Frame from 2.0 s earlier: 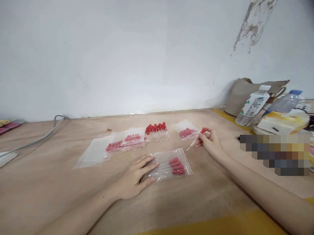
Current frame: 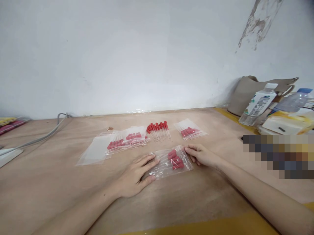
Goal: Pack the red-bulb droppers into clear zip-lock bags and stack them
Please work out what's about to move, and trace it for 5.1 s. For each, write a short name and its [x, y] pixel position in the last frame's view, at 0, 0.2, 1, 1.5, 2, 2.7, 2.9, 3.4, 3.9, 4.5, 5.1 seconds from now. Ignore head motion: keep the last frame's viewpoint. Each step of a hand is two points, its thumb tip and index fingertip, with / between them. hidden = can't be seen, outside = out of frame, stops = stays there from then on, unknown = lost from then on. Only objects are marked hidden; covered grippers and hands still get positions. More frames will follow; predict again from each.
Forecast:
clear zip-lock bag: [170, 163] [171, 163] [185, 130] stops
clear zip-lock bag: [96, 149] [96, 149] [98, 144] [103, 131] [158, 166] [163, 166] [163, 166] [163, 166] [166, 165] stops
red-bulb dropper: hidden hidden hidden hidden hidden [174, 120] [190, 136] [186, 149] [178, 164] [171, 165] [168, 172]
left hand: [154, 177]/[160, 160] [154, 177]/[161, 161] [105, 145]/[101, 144] [99, 135]/[99, 128] [154, 175]/[158, 162] [152, 179]/[159, 167] [153, 177]/[161, 167] [155, 178]/[161, 160] unknown
right hand: [183, 148]/[184, 155] [180, 152]/[179, 154] [190, 131]/[195, 139] [183, 141]/[181, 133] [184, 133]/[183, 132] [173, 116]/[174, 116] [190, 124]/[193, 124] [189, 143]/[192, 143] [187, 168]/[190, 161] [184, 169]/[186, 164] [183, 155]/[180, 165]

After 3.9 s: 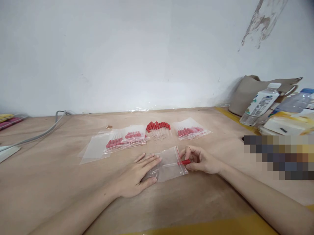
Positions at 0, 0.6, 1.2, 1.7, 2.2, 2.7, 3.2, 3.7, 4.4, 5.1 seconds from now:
clear zip-lock bag: [166, 165] [167, 165] [167, 164] [168, 165] [163, 159] [166, 159] [166, 159] [166, 159] [166, 160] hidden
red-bulb dropper: [178, 164] [171, 165] [168, 172] [168, 174] [163, 166] [167, 166] stops
red-bulb dropper: hidden hidden hidden hidden [172, 127] [191, 144] [180, 159] [169, 162] stops
red-bulb dropper: hidden hidden hidden hidden hidden [169, 130] [169, 130] [169, 130] [173, 127] [180, 153]
right hand: [187, 169]/[190, 161] [184, 169]/[186, 164] [183, 155]/[180, 165] [180, 134]/[180, 136] [171, 127]/[172, 120] [191, 141]/[196, 135] [188, 160]/[186, 158] [184, 158]/[183, 162] [170, 129]/[173, 118] [189, 146]/[191, 145]

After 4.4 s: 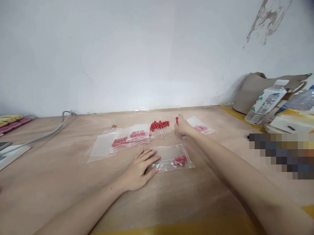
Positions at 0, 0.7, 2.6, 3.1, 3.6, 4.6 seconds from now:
red-bulb dropper: [177, 125] [185, 151] [172, 159] stops
red-bulb dropper: hidden hidden hidden [202, 142] [205, 142] [186, 153]
right hand: [174, 127]/[177, 117] [194, 144]/[195, 144] unknown

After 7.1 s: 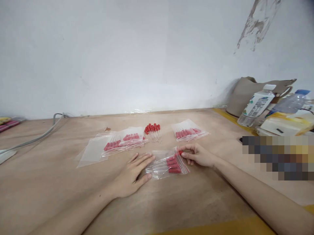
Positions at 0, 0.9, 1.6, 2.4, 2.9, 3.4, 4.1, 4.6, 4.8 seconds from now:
clear zip-lock bag: [166, 163] [165, 162] [165, 163] [166, 163] [183, 130] [178, 132] stops
clear zip-lock bag: [94, 151] [94, 151] [94, 151] [94, 151] [94, 151] [94, 151] [97, 145] [152, 174] [153, 174]
red-bulb dropper: [175, 156] [169, 154] [165, 157] [163, 158] hidden hidden hidden hidden hidden
right hand: [180, 155]/[176, 152] [177, 153]/[176, 152] [178, 156]/[173, 155] [173, 155]/[178, 157] [190, 126]/[189, 126] [187, 129]/[190, 134] [172, 148]/[169, 138] [174, 145]/[171, 137] [172, 136]/[171, 137]

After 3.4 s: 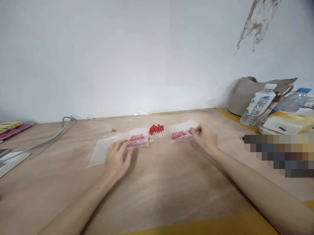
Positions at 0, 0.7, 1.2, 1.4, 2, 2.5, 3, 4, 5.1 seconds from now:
clear zip-lock bag: [101, 151] [105, 146] [160, 171] [160, 171] [164, 167] stops
red-bulb dropper: hidden hidden hidden hidden [160, 130] [192, 145] [190, 148] [175, 164] [169, 171]
left hand: [130, 148]/[132, 144] [103, 145]/[101, 143] [152, 170]/[159, 158] [156, 181]/[163, 171] [154, 179]/[164, 168] [157, 176]/[164, 165] [157, 177]/[165, 164] unknown
right hand: [191, 129]/[194, 133] [176, 147]/[173, 138] [178, 144]/[175, 137] [176, 135]/[175, 137] [159, 131]/[161, 125] [188, 142]/[194, 131] [188, 145]/[193, 138] [185, 163]/[184, 162] [178, 164]/[183, 166]

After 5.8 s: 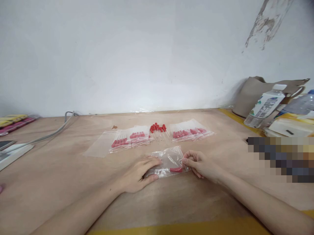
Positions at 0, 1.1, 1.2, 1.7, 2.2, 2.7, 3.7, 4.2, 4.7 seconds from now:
red-bulb dropper: hidden [165, 130] [169, 132] [198, 146] [185, 157] [182, 160] [167, 165] stops
red-bulb dropper: hidden hidden hidden hidden hidden hidden hidden [164, 132] [197, 140]
left hand: [157, 176]/[164, 163] [154, 174]/[161, 165] [154, 173]/[162, 165] [154, 170]/[163, 163] [155, 172]/[163, 159] stops
right hand: [180, 158]/[186, 162] [163, 133]/[164, 132] unknown

